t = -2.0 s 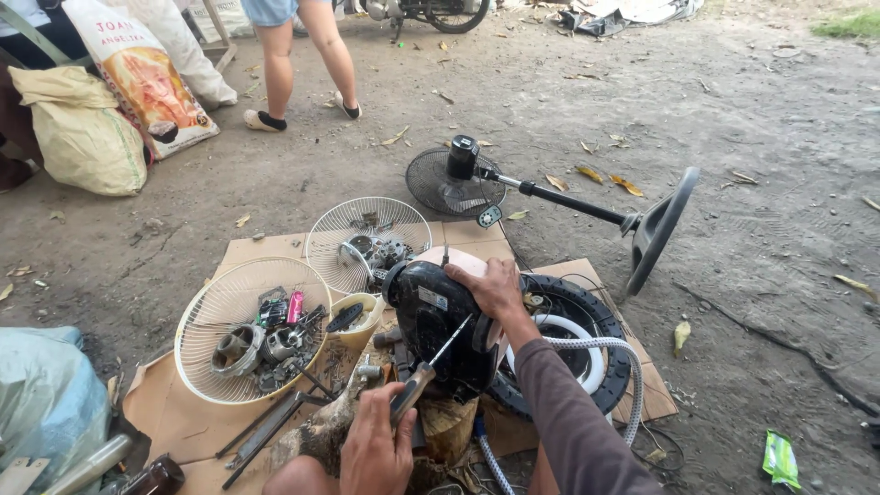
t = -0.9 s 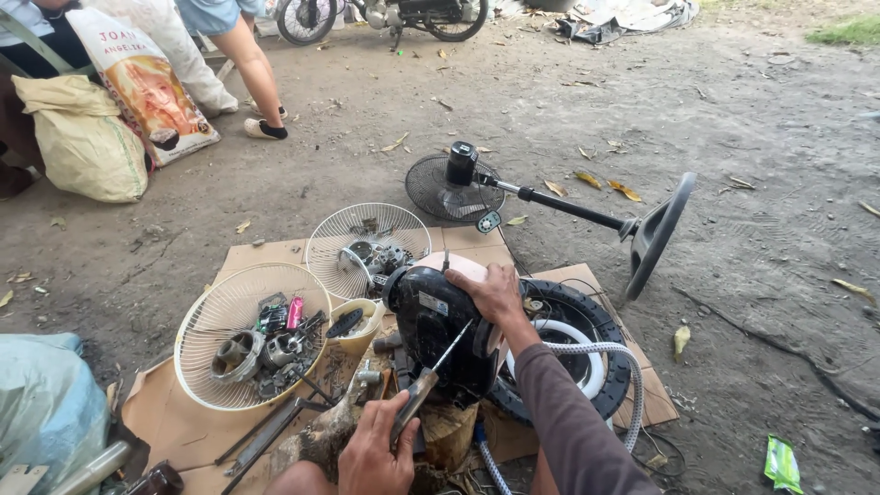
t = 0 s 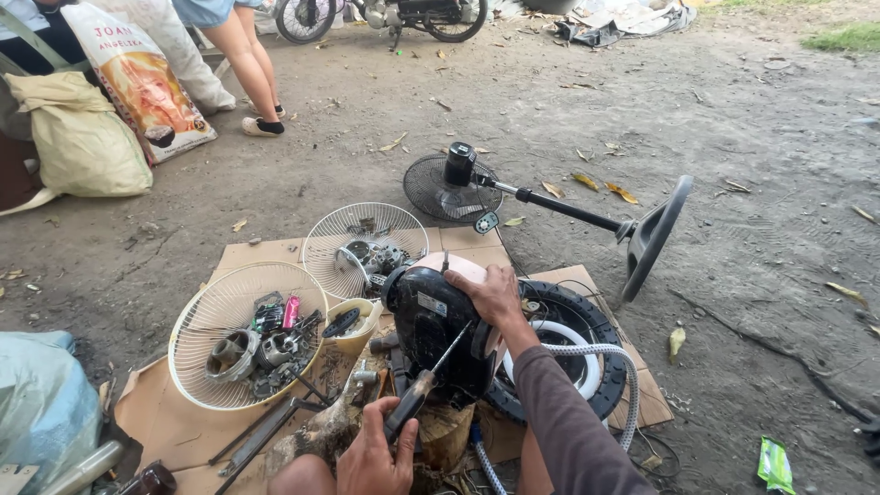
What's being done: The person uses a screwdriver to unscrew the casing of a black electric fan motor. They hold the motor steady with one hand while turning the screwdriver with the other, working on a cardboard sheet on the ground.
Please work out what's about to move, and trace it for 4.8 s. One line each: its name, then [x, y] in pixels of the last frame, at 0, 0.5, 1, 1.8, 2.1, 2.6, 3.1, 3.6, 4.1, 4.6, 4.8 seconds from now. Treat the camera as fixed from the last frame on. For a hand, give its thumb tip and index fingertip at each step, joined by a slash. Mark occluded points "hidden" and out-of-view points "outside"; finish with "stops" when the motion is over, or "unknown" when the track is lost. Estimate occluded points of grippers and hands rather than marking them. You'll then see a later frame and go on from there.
screwdriver with dark handle: [425, 378] [424, 377] [418, 381] [416, 374] [422, 383] [416, 384] [424, 374] [414, 369] [421, 374] [389, 383] [399, 362]
left hand: [410, 423]/[392, 402] [404, 416]/[389, 396] [377, 414]/[384, 438] [400, 419]/[391, 391] [389, 409]/[390, 402] [400, 417]/[391, 388] [416, 413]/[396, 384] [389, 411]/[401, 383] [403, 407]/[395, 378] [364, 414]/[360, 395] [383, 403]/[374, 371]
right hand: [447, 275]/[481, 284] [447, 274]/[481, 284] [447, 274]/[480, 285] [447, 272]/[483, 278] [446, 272]/[480, 280] [447, 274]/[481, 282] [446, 275]/[483, 280] [449, 273]/[481, 283] [447, 274]/[480, 282] [448, 272]/[480, 283] [452, 271]/[477, 257]

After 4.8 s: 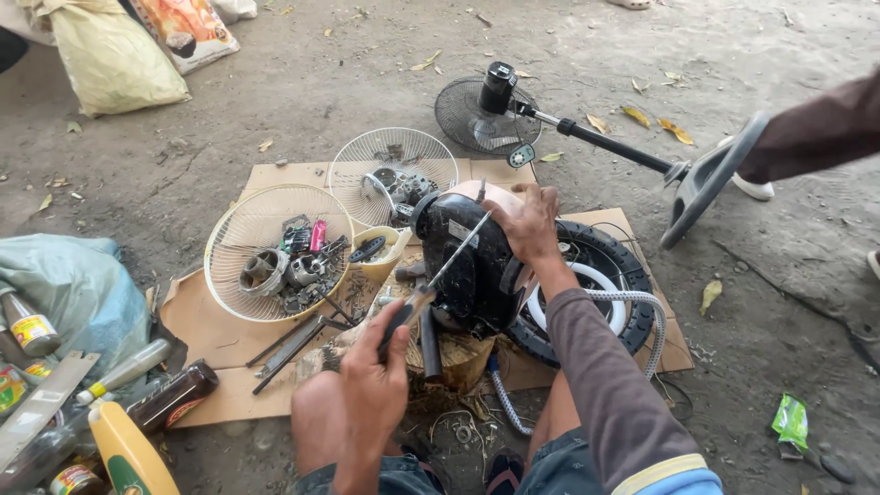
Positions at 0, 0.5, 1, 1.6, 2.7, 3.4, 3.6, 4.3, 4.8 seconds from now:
screwdriver with dark handle: [425, 292] [466, 287] [424, 330] [438, 323] [443, 307] stops
left hand: [407, 331]/[399, 300] [459, 330]/[452, 292] [410, 361]/[402, 332] [422, 349]/[417, 324] [423, 347]/[403, 311] [421, 343]/[416, 316] [420, 339]/[409, 320] [413, 348]/[414, 321] [422, 344]/[410, 319]
right hand: [486, 202]/[513, 187] [503, 195]/[506, 214] [502, 194]/[514, 214] [502, 193]/[517, 220] [500, 193]/[514, 220] [484, 206]/[517, 216] stops

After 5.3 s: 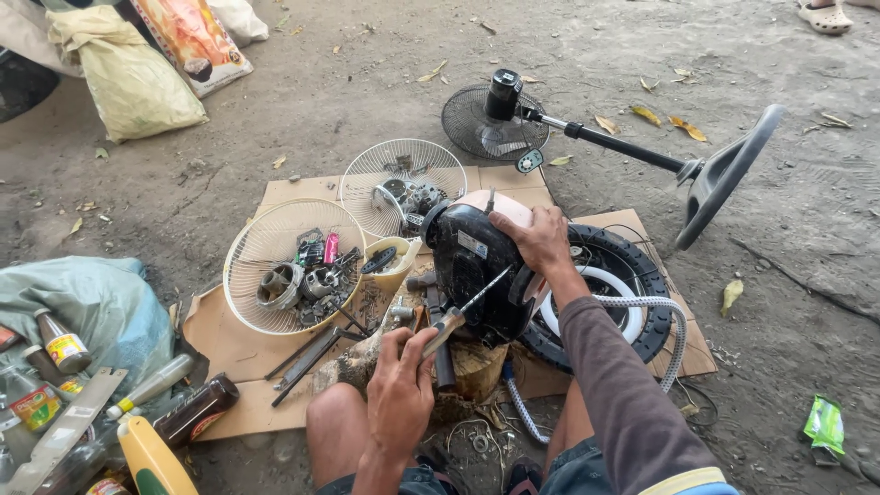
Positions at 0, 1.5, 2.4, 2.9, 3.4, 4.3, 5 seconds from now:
left hand: [430, 353]/[433, 327] [434, 362]/[419, 337] [429, 361]/[425, 339] [430, 359]/[432, 340] [430, 355]/[436, 340] [439, 354]/[428, 332] [432, 360]/[416, 333]

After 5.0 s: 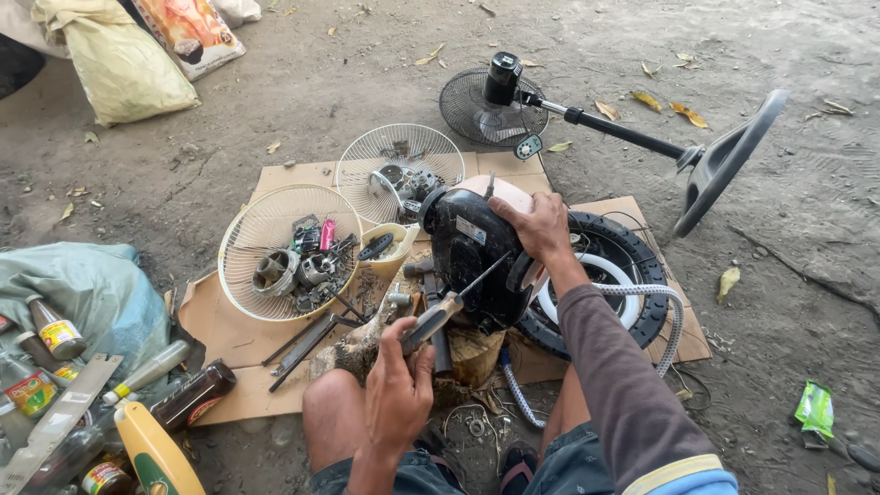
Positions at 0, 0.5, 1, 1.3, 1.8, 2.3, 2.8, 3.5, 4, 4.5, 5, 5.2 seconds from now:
left hand: [429, 348]/[413, 320] [426, 343]/[407, 318] [433, 348]/[405, 315] [421, 349]/[408, 340] [421, 349]/[415, 333] [430, 346]/[412, 326] [429, 351]/[407, 322] [420, 349]/[404, 328] [415, 348]/[407, 332] [421, 348]/[411, 324] [412, 344]/[409, 325] [414, 341]/[412, 324]

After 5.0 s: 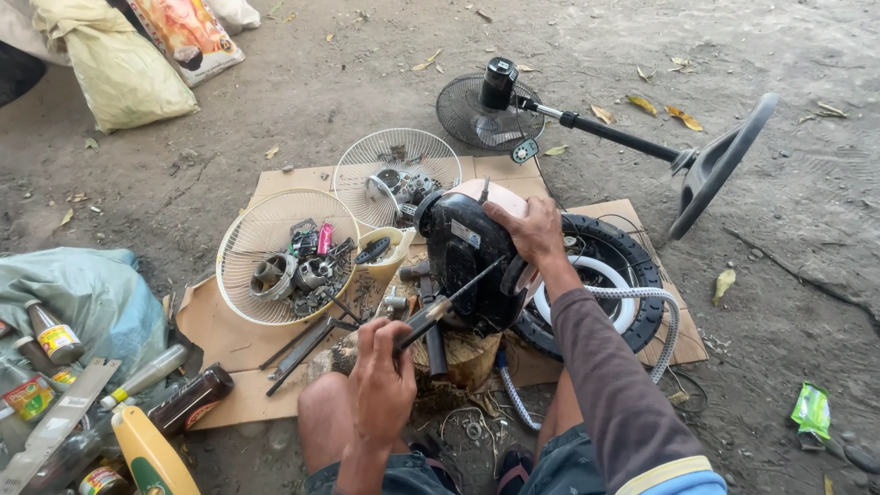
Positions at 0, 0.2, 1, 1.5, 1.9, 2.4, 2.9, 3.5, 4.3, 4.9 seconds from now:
screwdriver with dark handle: [441, 305] [442, 305] [445, 305] [445, 308] [443, 308] [446, 305] [450, 310] [446, 312] [480, 169] [506, 173]
left hand: [409, 346]/[406, 327] [411, 344]/[409, 327] [424, 339]/[413, 324] [421, 334]/[410, 321] [417, 343]/[416, 327] [428, 342]/[409, 317] [422, 340]/[410, 336] [420, 340]/[416, 347] [495, 207]/[474, 194] [505, 206]/[489, 198]
right hand: [487, 208]/[517, 221] [487, 208]/[518, 221] [485, 207]/[518, 221] [485, 207]/[519, 222] [488, 209]/[520, 223] [489, 208]/[519, 220] [490, 209]/[519, 220] [490, 208]/[520, 218] [513, 206]/[513, 198] [510, 182]/[517, 179]

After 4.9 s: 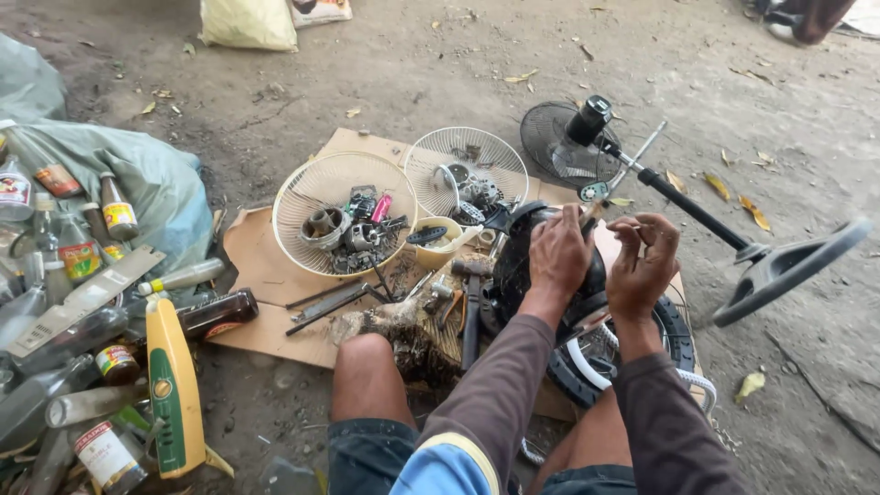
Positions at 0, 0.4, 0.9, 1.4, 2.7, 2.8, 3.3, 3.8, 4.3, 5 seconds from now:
screwdriver with dark handle: [604, 202] [594, 204] [571, 196] [499, 297] [532, 328] [531, 334] [527, 323] stops
left hand: [591, 234]/[578, 221] [585, 234]/[571, 220] [582, 236]/[564, 217] [492, 320]/[489, 294] [523, 348]/[524, 325] [523, 354]/[522, 331] [513, 347]/[517, 319] [516, 338]/[511, 317] [492, 352]/[513, 334] [502, 347]/[518, 329]
right hand: [625, 213]/[634, 213] [616, 143]/[637, 107] [551, 260]/[604, 219] [548, 278]/[589, 221] [581, 251]/[609, 227] [566, 283]/[605, 229] [567, 301]/[608, 234] [561, 301]/[608, 236] [568, 305]/[603, 239] [570, 301]/[601, 237]

